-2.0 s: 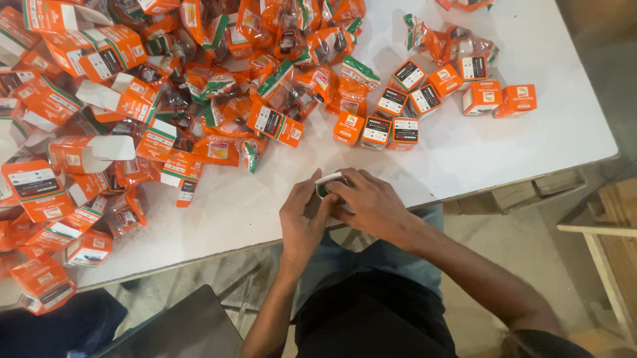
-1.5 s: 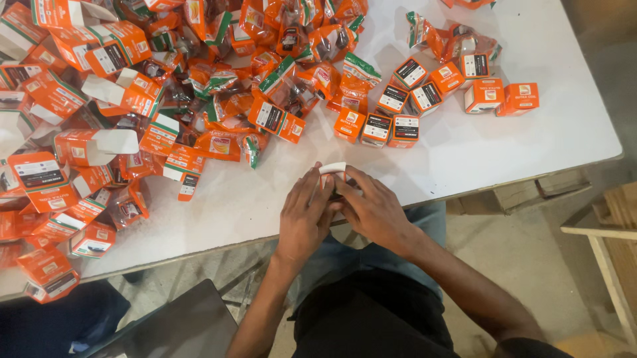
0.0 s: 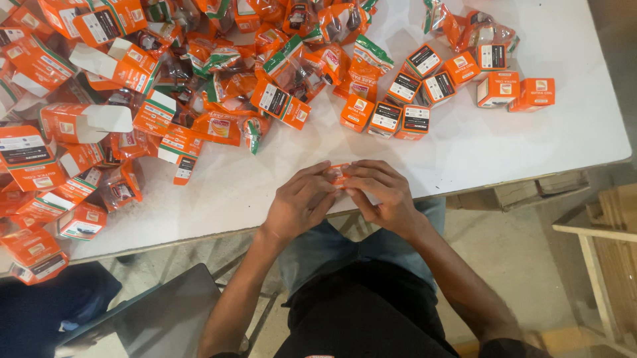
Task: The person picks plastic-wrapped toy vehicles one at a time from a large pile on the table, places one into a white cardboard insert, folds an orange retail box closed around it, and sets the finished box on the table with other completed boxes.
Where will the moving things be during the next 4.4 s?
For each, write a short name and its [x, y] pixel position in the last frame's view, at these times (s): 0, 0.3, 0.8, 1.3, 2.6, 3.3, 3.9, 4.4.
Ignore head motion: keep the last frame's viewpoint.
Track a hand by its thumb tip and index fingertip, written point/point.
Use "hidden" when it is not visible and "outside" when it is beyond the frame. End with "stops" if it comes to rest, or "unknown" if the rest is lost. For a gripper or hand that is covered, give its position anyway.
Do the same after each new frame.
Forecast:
small orange retail box: [339, 176] [338, 176] [341, 177] [348, 113] [379, 139] stops
small orange retail box: [281, 104] [281, 104] [281, 104] [283, 109] [310, 186] [316, 173] [320, 169] [321, 169]
plastic-wrapped toy vehicle: [293, 69] [293, 69] [293, 69] [293, 69] [316, 173] [318, 175] [321, 172] [320, 170]
left hand: [337, 195]/[332, 187] [335, 191]/[334, 187] [324, 202]/[334, 193] [301, 123]/[284, 85] [321, 195]/[304, 163] [327, 196]/[313, 155] [318, 196]/[305, 154] [322, 188]/[301, 161]
right hand: [349, 186]/[347, 180] [348, 185]/[347, 179] [346, 191]/[346, 185] [326, 129]/[327, 107] [329, 188]/[325, 170] [323, 173]/[331, 166] [312, 205]/[325, 165] [315, 203]/[326, 165]

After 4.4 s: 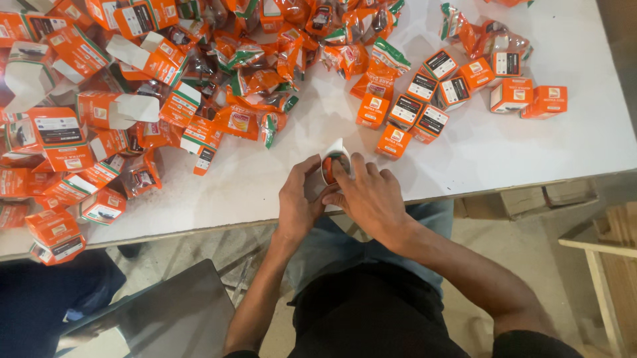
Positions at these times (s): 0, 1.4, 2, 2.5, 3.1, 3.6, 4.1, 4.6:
small orange retail box: [335, 166] [344, 170] [341, 166] [340, 163] [342, 166] [344, 167] [370, 94] [369, 93]
small orange retail box: [372, 110] [372, 110] [372, 110] [372, 110] [372, 110] [372, 110] [399, 71] [398, 75]
small orange retail box: [422, 87] [422, 87] [422, 87] [422, 87] [422, 87] [422, 87] [430, 74] [429, 74]
small orange retail box: [440, 66] [440, 66] [440, 66] [440, 66] [440, 66] [440, 66] [447, 50] [448, 50]
left hand: [335, 187]/[315, 159] [338, 183]/[337, 164] [335, 177]/[330, 176] [341, 180]/[340, 165] [339, 185]/[341, 175] [341, 188]/[342, 180] [274, 127]/[273, 111] [300, 168]/[295, 153]
right hand: [327, 201]/[339, 164] [352, 185]/[366, 174] [349, 176]/[346, 153] [357, 168]/[346, 158] [355, 174]/[351, 169] [358, 188]/[353, 182] [368, 122]/[369, 103] [322, 167]/[305, 142]

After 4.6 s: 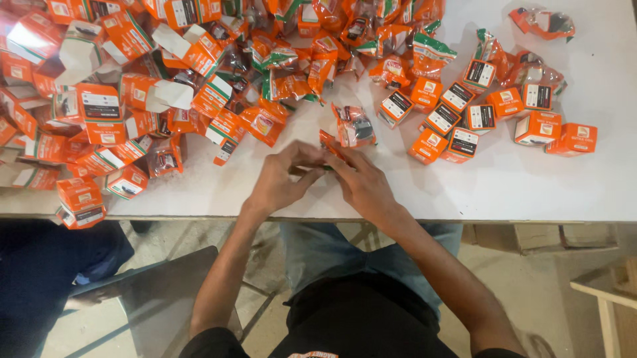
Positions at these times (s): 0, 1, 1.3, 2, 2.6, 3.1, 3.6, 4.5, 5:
small orange retail box: [311, 167] [381, 195] [388, 193] [379, 193] [380, 184] [374, 180] [370, 182] [373, 185] [374, 187]
plastic-wrapped toy vehicle: [332, 149] [394, 191] [391, 193] [378, 193] [377, 187] hidden hidden hidden hidden
left hand: [318, 172]/[315, 156] [381, 216]/[374, 178] [384, 214]/[372, 178] [381, 213]/[365, 177] [372, 201]/[362, 170] [359, 198]/[369, 189] [363, 191]/[365, 182] [363, 196]/[365, 187] [357, 206]/[365, 200]
right hand: [339, 174]/[326, 148] [390, 205]/[396, 193] [386, 220]/[401, 180] [379, 203]/[381, 186] [377, 208]/[395, 173] [376, 202]/[375, 182] [375, 194]/[375, 177] [379, 194]/[376, 185] [377, 202]/[381, 197]

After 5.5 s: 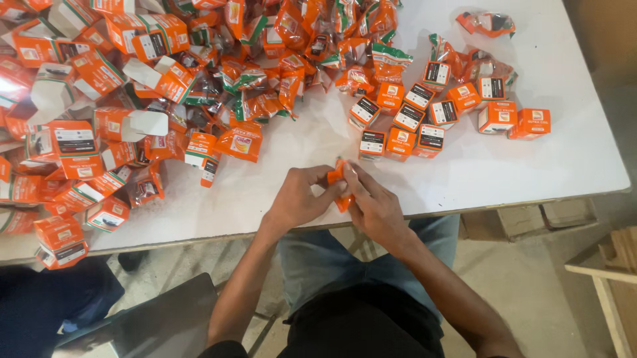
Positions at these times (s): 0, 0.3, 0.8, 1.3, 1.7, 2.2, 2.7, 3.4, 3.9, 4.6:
small orange retail box: hidden hidden hidden [171, 63] [337, 186] [333, 189] [337, 186] [340, 191] [339, 183] [337, 184]
plastic-wrapped toy vehicle: [340, 185] [343, 191] [372, 181] [361, 188] [378, 181] [376, 175] [342, 184] [337, 191] hidden hidden
left hand: [338, 186]/[338, 176] [239, 109]/[222, 95] [250, 129]/[243, 116] [224, 107]/[175, 73] [346, 210]/[336, 147] [353, 207]/[334, 164] [350, 213]/[342, 160] [345, 215]/[331, 176] [332, 213]/[334, 192] [339, 209]/[340, 190]
right hand: [350, 199]/[345, 168] [351, 203]/[340, 179] [367, 182]/[364, 170] [351, 192]/[353, 177] [368, 184]/[366, 165] [373, 178]/[375, 171] [352, 213]/[354, 186] [344, 201]/[351, 196] [347, 216]/[343, 190] [351, 201]/[346, 190]

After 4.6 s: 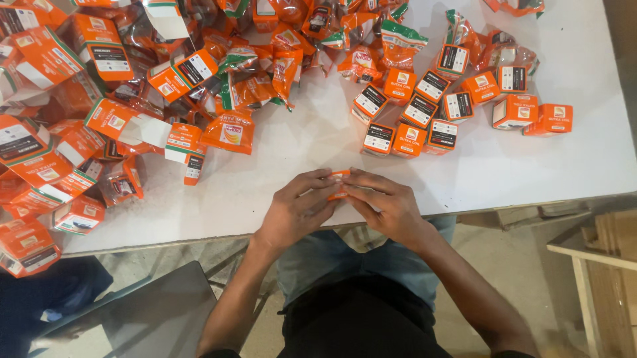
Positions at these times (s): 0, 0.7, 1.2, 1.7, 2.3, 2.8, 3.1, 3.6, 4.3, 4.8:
small orange retail box: [409, 140] [409, 140] [449, 135] [460, 62] [460, 62] [460, 62] hidden hidden hidden hidden
small orange retail box: [369, 103] [369, 103] [391, 96] hidden hidden hidden hidden hidden hidden hidden
small orange retail box: [378, 139] [378, 139] [423, 116] hidden hidden hidden hidden hidden hidden hidden
small orange retail box: [338, 185] [343, 180] [403, 128] [452, 101] stops
small orange retail box: hidden hidden hidden hidden hidden hidden hidden hidden [332, 182] [347, 182]
plastic-wrapped toy vehicle: [230, 132] [230, 132] [230, 132] [230, 132] [230, 132] [230, 132] [230, 132] [327, 161] [402, 168] [348, 188]
small orange retail box: [400, 85] [400, 85] [408, 70] [412, 17] [412, 17] [412, 17] hidden hidden hidden hidden
small orange retail box: [419, 111] [419, 111] [434, 85] hidden hidden hidden hidden hidden hidden hidden
small orange retail box: [441, 136] [441, 136] [486, 130] [489, 51] [489, 51] [489, 51] hidden hidden hidden hidden
small orange retail box: [431, 87] [431, 87] [440, 59] hidden hidden hidden hidden hidden hidden hidden
small orange retail box: [452, 61] [452, 61] [462, 36] hidden hidden hidden hidden hidden hidden hidden
small orange retail box: [551, 119] [551, 119] [554, 83] [545, 6] hidden hidden hidden hidden hidden hidden
left hand: [337, 204]/[339, 185] [335, 211]/[336, 181] [417, 157]/[408, 86] [371, 154]/[344, 87] [198, 122]/[99, 81] [260, 124]/[176, 69] [306, 133]/[237, 66] [251, 120]/[286, 76] [354, 199]/[313, 159] [345, 193]/[344, 162]
right hand: [350, 196]/[345, 185] [347, 206]/[347, 184] [445, 148]/[492, 81] [475, 84]/outside [178, 82]/outside [256, 87]/[256, 48] [319, 96]/[328, 63] [325, 182]/[320, 142] [415, 171]/[420, 150] [339, 209]/[351, 176]

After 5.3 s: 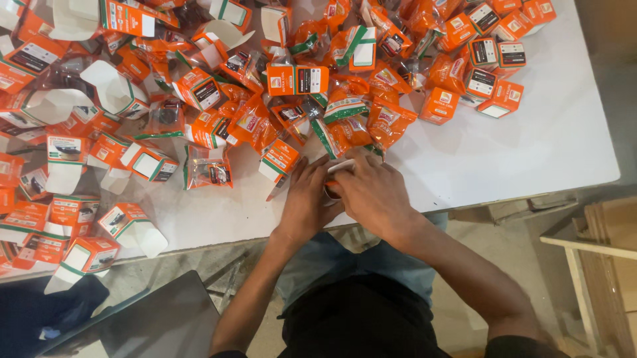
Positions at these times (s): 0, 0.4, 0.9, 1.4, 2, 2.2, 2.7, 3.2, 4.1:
small orange retail box: [337, 180] [342, 176] [336, 176] [336, 175] [337, 186] [337, 183] [343, 186] [377, 174] [444, 140]
small orange retail box: [278, 162] [278, 162] [278, 162] [278, 162] [278, 162] [278, 162] [278, 162] [280, 157] [320, 187]
plastic-wrapped toy vehicle: [343, 134] [343, 134] [343, 134] [343, 134] [343, 134] [343, 134] [343, 134] [343, 134] [386, 169]
left hand: [346, 200]/[337, 165] [345, 200]/[328, 162] [335, 196]/[328, 173] [333, 197]/[331, 174] [331, 209]/[333, 189] [332, 205]/[332, 185] [332, 210]/[333, 199] [280, 196]/[306, 183] [312, 217]/[303, 154]
right hand: [339, 191]/[343, 181] [332, 214]/[340, 180] [345, 200]/[351, 166] [347, 198]/[340, 177] [347, 203]/[342, 184] [344, 196]/[343, 182] [345, 207]/[347, 195] [381, 191]/[379, 181] [392, 172]/[389, 157]

